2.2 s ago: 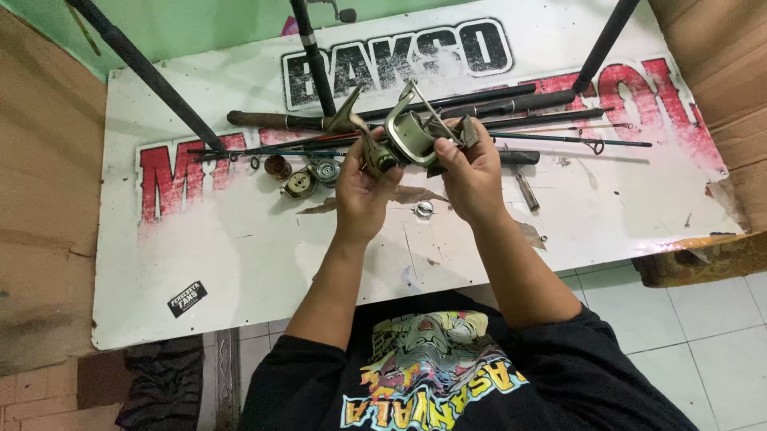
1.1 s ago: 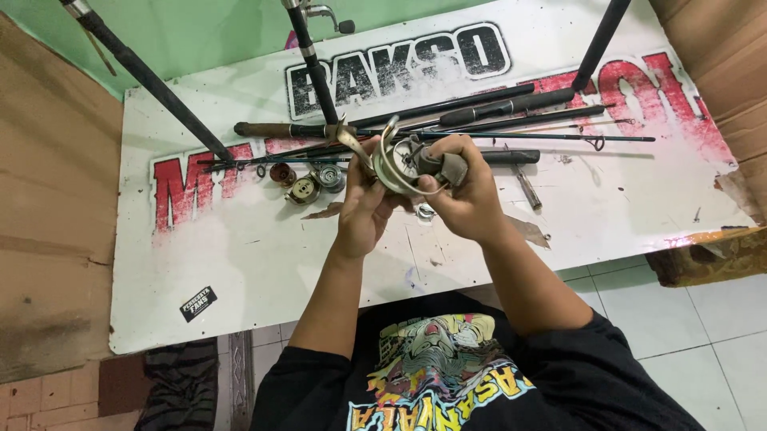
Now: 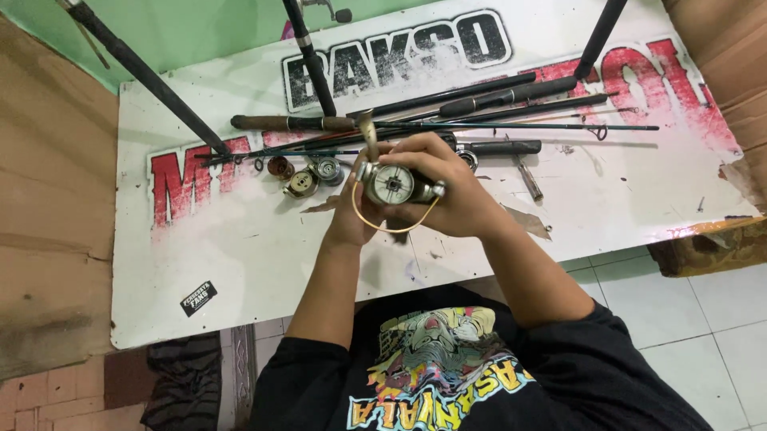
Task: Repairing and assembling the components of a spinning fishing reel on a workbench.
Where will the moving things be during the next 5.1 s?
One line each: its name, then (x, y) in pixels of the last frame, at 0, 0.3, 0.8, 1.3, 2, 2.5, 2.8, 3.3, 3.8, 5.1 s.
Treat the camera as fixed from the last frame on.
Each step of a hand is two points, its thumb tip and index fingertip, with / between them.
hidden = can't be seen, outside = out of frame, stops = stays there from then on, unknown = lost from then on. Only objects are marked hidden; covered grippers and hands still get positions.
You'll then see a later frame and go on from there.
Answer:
metallic spinning reel body: (373, 158) (376, 160) (360, 159) (357, 168) (358, 158) (363, 157) (367, 158) (368, 158) (363, 162) (348, 162)
reel rotor with wire bail: (394, 184) (400, 183) (392, 180) (392, 184) (388, 177) (383, 192) (384, 194) (386, 193) (437, 134) (382, 179)
left hand: (355, 169)/(380, 140) (375, 185)/(393, 141) (358, 174)/(368, 147) (358, 181)/(362, 157) (338, 176)/(357, 147) (357, 153)/(375, 162) (362, 154)/(372, 162) (355, 148)/(375, 159) (348, 158)/(357, 147) (353, 168)/(352, 152)
right hand: (379, 211)/(380, 158) (380, 208)/(384, 157) (380, 191)/(398, 153) (377, 192)/(398, 160) (377, 191)/(384, 151) (371, 200)/(372, 168) (373, 199)/(373, 171) (373, 202)/(377, 168) (425, 141)/(443, 112) (367, 193)/(382, 153)

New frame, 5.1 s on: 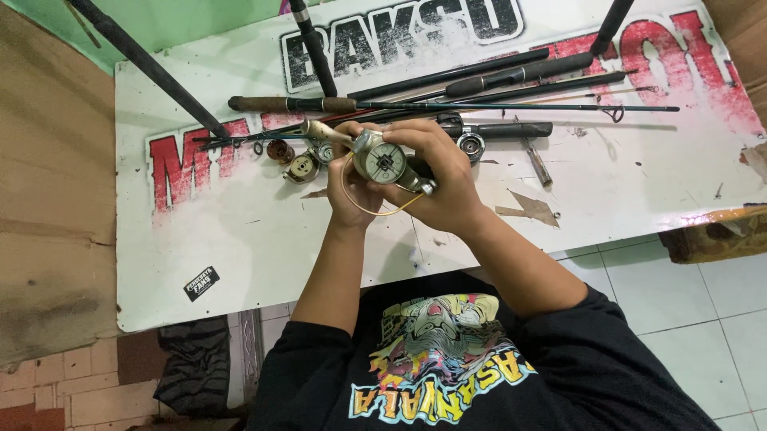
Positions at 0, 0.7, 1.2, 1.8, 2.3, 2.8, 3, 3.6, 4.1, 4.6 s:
metallic spinning reel body: (350, 145) (359, 136) (369, 133) (382, 178) (383, 166) (376, 168) (378, 168) (365, 171) stops
reel rotor with wire bail: (386, 164) (385, 165) (391, 159) (386, 160) (394, 186) (388, 189) (391, 189) (381, 190) (382, 196) (383, 198)
folded gray sandpaper: hidden hidden (426, 209) (437, 175) (413, 182) (399, 176) (406, 167) (395, 177) (395, 185) (395, 185)
left hand: (355, 151)/(355, 133) (352, 151)/(369, 124) (347, 152)/(379, 119) (369, 167)/(383, 161) (376, 171)/(398, 166) (374, 169)/(395, 162) (375, 169)/(395, 160) (362, 166)/(383, 168) (362, 170)/(384, 170) (369, 171)/(379, 173)
right hand: (370, 179)/(386, 136) (374, 180)/(381, 139) (385, 181)/(387, 134) (438, 175)/(423, 137) (412, 191)/(403, 170) (413, 180)/(401, 162) (416, 175)/(404, 156) (404, 186)/(393, 171) (407, 194)/(394, 181) (409, 193)/(395, 181)

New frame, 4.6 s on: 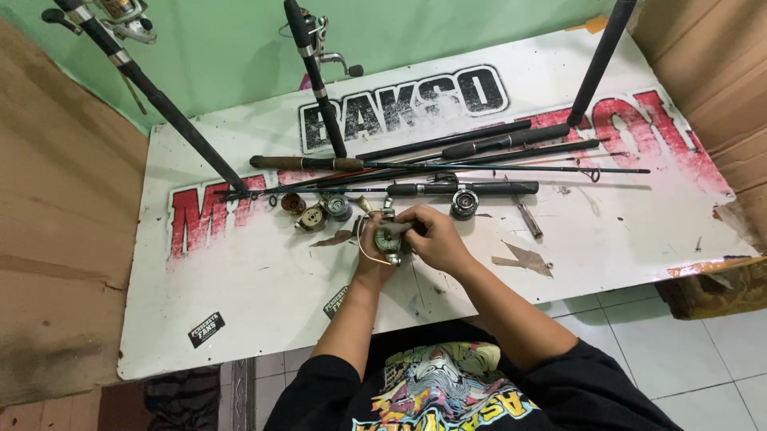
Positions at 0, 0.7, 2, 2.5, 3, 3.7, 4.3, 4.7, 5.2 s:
reel rotor with wire bail: (388, 238) (386, 235) (383, 225) (385, 228) (380, 222) (385, 225) (385, 223) (395, 203) (392, 212)
folded gray sandpaper: (399, 226) (399, 226) (403, 227) (402, 231) (399, 233) (402, 232) (403, 232) (421, 211) (418, 219)
right hand: (411, 233)/(399, 223) (409, 236)/(399, 221) (412, 234)/(403, 220) (404, 232)/(402, 221) (404, 237)/(396, 224) (401, 234)/(402, 224) (406, 228)/(399, 214) (409, 218)/(413, 209) (408, 223)/(410, 208)

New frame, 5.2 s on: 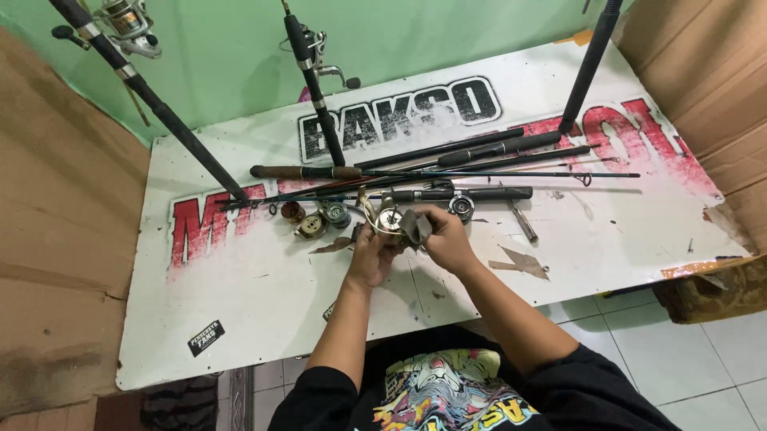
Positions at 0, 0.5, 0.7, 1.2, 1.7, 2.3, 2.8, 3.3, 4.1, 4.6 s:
metallic spinning reel body: (374, 223) (377, 227) (381, 228) (378, 229) (381, 229) (379, 228) (372, 228) (373, 235) (379, 238) (382, 236)
reel rotor with wire bail: (389, 220) (395, 230) (400, 232) (396, 233) (400, 235) (397, 234) (385, 225) stops
left hand: (387, 224)/(388, 217) (391, 239)/(387, 225) (398, 240)/(392, 226) (389, 241)/(387, 224) (394, 247)/(391, 229) (394, 244)/(390, 229) (383, 232)/(384, 223) stops

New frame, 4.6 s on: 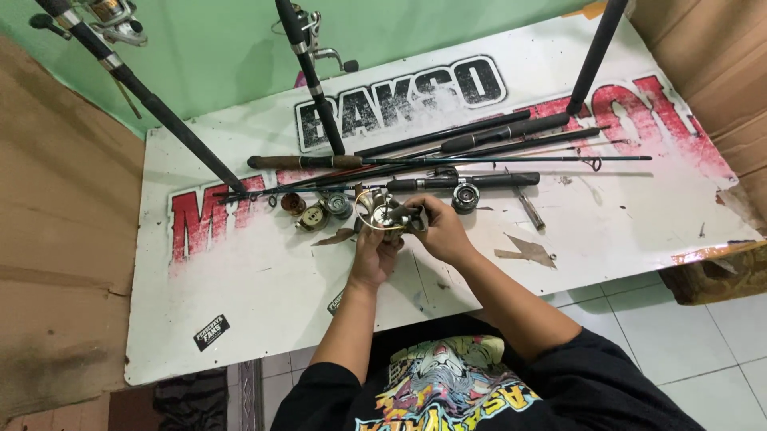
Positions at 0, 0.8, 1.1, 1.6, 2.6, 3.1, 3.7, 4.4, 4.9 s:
left hand: (379, 223)/(384, 221) (361, 221)/(379, 224) stops
right hand: (404, 223)/(403, 209) (391, 233)/(390, 215) (389, 235)/(391, 217) (395, 228)/(394, 213) (397, 229)/(394, 212) (395, 228)/(393, 210) (394, 231)/(395, 214) (396, 226)/(395, 209) (395, 222)/(393, 210)

